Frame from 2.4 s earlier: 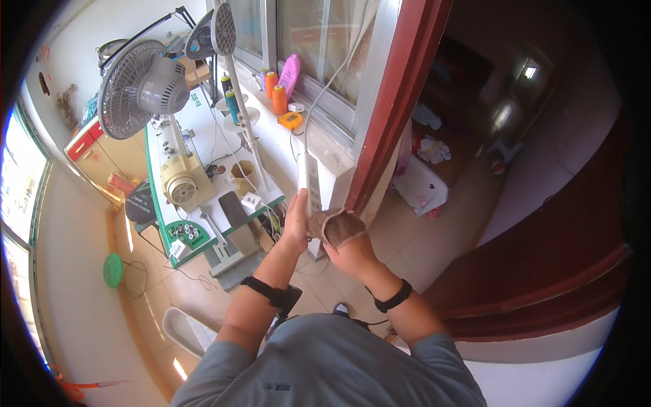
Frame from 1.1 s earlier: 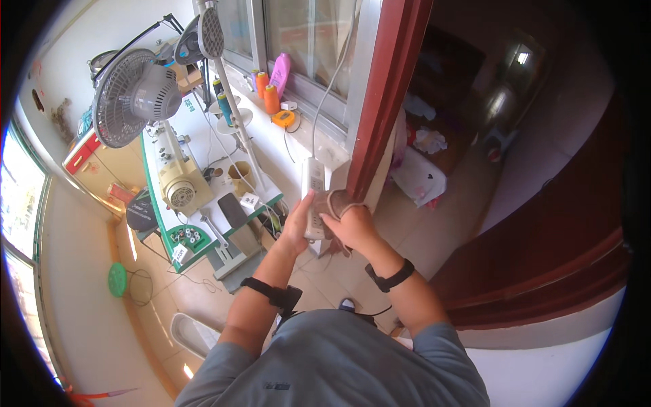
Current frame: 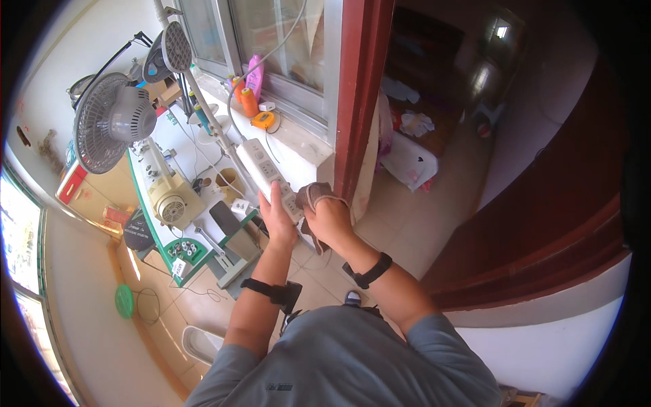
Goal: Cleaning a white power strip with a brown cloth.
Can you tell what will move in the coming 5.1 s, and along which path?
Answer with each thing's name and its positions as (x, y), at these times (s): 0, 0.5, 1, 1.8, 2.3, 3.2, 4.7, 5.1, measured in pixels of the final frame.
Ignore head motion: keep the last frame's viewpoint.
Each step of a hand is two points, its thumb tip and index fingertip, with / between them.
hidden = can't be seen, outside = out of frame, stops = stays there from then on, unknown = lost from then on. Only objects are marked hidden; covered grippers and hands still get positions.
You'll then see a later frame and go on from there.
white power strip: (272, 182) (278, 173) (288, 181) (295, 186) (304, 182) (304, 187) (310, 195) (307, 196)
brown cloth: (314, 202) (331, 205) (325, 198) (325, 207) (341, 209) (332, 178) (343, 172) (330, 189)
left hand: (274, 184)/(274, 178) (279, 177)/(284, 172) (285, 182)/(293, 177) (292, 183)/(302, 182) (285, 181)/(311, 180) (290, 186)/(312, 186) (296, 189)/(317, 198) (294, 191)/(313, 196)
right hand: (306, 207)/(311, 207) (314, 212)/(315, 198) (316, 210)/(315, 202) (319, 219)/(324, 220) (329, 212)/(332, 201) (317, 189)/(321, 192) (324, 187)/(334, 183) (319, 201)/(325, 200)

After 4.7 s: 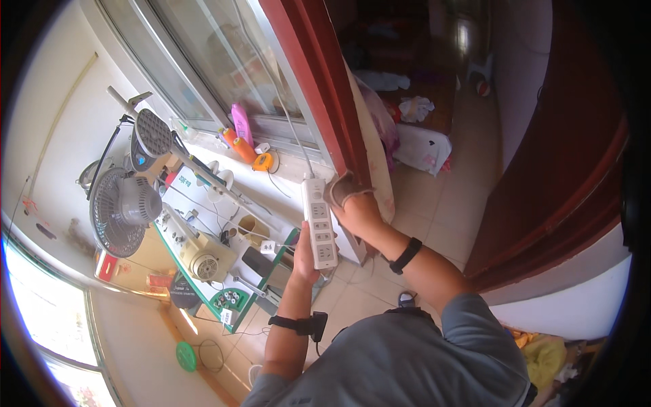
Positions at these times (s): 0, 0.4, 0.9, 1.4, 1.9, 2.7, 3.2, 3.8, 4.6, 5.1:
white power strip: (319, 223) (318, 225) (319, 226) (321, 227) (324, 226) (328, 226) stops
brown cloth: (345, 190) (337, 211) (341, 206) (344, 214) (346, 209) (354, 199) (339, 207) (341, 206) (339, 200) (348, 199)
left hand: (303, 222)/(328, 223) (304, 224)/(324, 222) (308, 224)/(325, 225) (306, 226)/(328, 227) (312, 226)/(329, 227) (316, 226)/(330, 225) (338, 240)/(316, 214) (336, 247)/(317, 222) (336, 250)/(317, 225) (339, 245)/(322, 230)
right hand: (330, 211)/(340, 204) (330, 227)/(336, 223) (332, 222)/(335, 216) (333, 222)/(344, 220) (333, 221)/(344, 214) (341, 213)/(353, 213) (331, 222)/(343, 217) (337, 218)/(346, 215) (336, 215)/(342, 215) (337, 212)/(348, 209)

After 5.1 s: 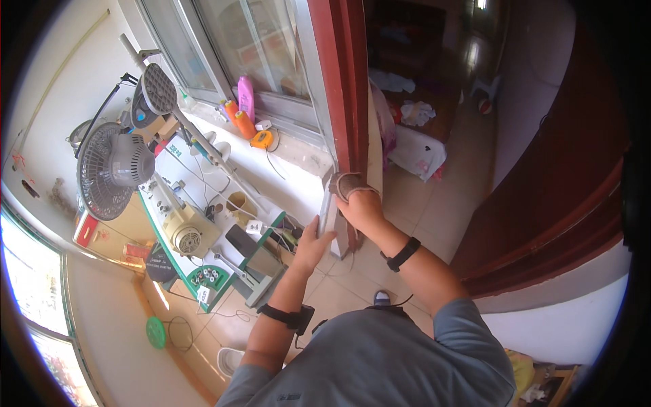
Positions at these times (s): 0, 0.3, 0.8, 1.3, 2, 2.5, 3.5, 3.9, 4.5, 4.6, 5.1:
white power strip: (329, 212) (327, 219) (321, 216) (314, 211) (309, 207) (312, 211) (314, 215) (313, 216) (309, 214) (317, 214) (316, 207)
brown cloth: (349, 187) (352, 191) (347, 197) (338, 207) (332, 211) (333, 206) (332, 193) (334, 193) (326, 206) (337, 180) (344, 196)
left hand: (333, 232)/(316, 215) (317, 221)/(330, 222) (309, 216)/(328, 224) (309, 209)/(316, 209) (302, 206)/(312, 205) (305, 207)/(313, 209) (306, 210)/(315, 212) (304, 213)/(313, 213) (300, 210)/(312, 212) (308, 211)/(321, 215) (302, 206)/(320, 216)
right hand: (336, 199)/(347, 197) (340, 197)/(346, 192) (340, 204)/(337, 193) (327, 220)/(327, 203) (319, 220)/(325, 207) (322, 213)/(333, 212) (322, 209)/(333, 210) (322, 211)/(332, 210) (317, 215)/(327, 214) (326, 192)/(337, 197) (333, 194)/(339, 189)

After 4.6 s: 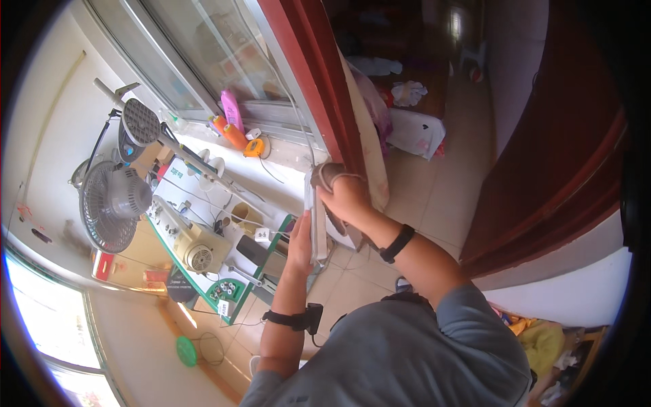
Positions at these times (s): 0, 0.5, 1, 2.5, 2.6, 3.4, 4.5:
white power strip: (315, 214) (312, 208) (300, 204) (298, 207) stops
brown cloth: (330, 177) (338, 192) (325, 209) (323, 203) (325, 207) (321, 215) (336, 236)
left hand: (305, 213)/(320, 214) (298, 209)/(318, 216) (289, 205)/(306, 205) (289, 205)/(301, 202) (288, 205)/(301, 202) (297, 206)/(300, 207) (299, 208)/(288, 209)
right hand: (320, 190)/(332, 194) (326, 192)/(332, 185) (315, 215)/(325, 214) (313, 221)/(324, 220) (314, 226)/(324, 224) stops

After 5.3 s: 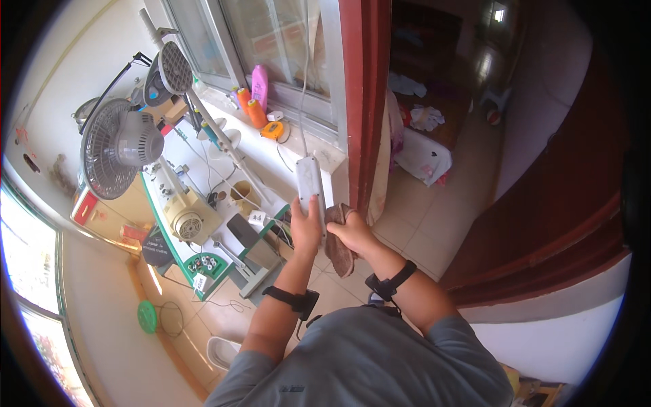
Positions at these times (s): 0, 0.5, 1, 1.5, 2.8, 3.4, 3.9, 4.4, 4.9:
brown cloth: (339, 239) (338, 240) (339, 241) (347, 232) (342, 237) (341, 232) (341, 234) (343, 234) (350, 211)
left hand: (314, 197)/(298, 197) (311, 195)/(295, 195) (311, 197)/(298, 196) (315, 201)/(314, 200) (314, 201)/(305, 197) (314, 200)/(302, 195) (316, 200)/(303, 194) (311, 202)/(299, 193) (315, 203)/(306, 193)
right hand: (328, 223)/(329, 216) (326, 224)/(327, 219) (326, 226)/(325, 218) (338, 213)/(335, 203) (329, 223)/(329, 214) (329, 215)/(328, 206) (330, 215)/(328, 208) (333, 217)/(332, 209) (344, 195)/(350, 199)

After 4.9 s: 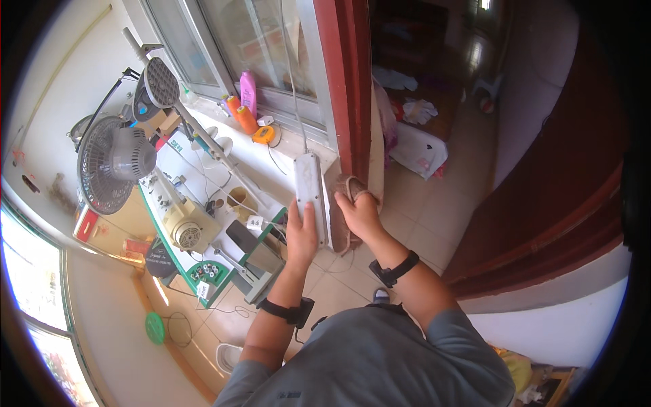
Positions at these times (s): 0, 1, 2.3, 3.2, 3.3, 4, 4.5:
white power strip: (310, 200) (305, 197) (299, 196) (288, 190) (292, 190) (310, 202) (310, 203)
brown cloth: (344, 210) (342, 223) (334, 236) (346, 219) (334, 222) (344, 206) (344, 217)
left hand: (308, 204)/(298, 195) (301, 199)/(303, 195) (301, 197)/(294, 194) (289, 192)/(290, 192) (288, 191)/(292, 190) (305, 209)/(308, 201) (304, 211)/(308, 204)
right hand: (336, 194)/(343, 197) (339, 206)/(339, 201) (325, 230)/(324, 216) (331, 222)/(335, 207) (323, 226)/(324, 210) (337, 203)/(337, 192) (334, 205)/(335, 199)

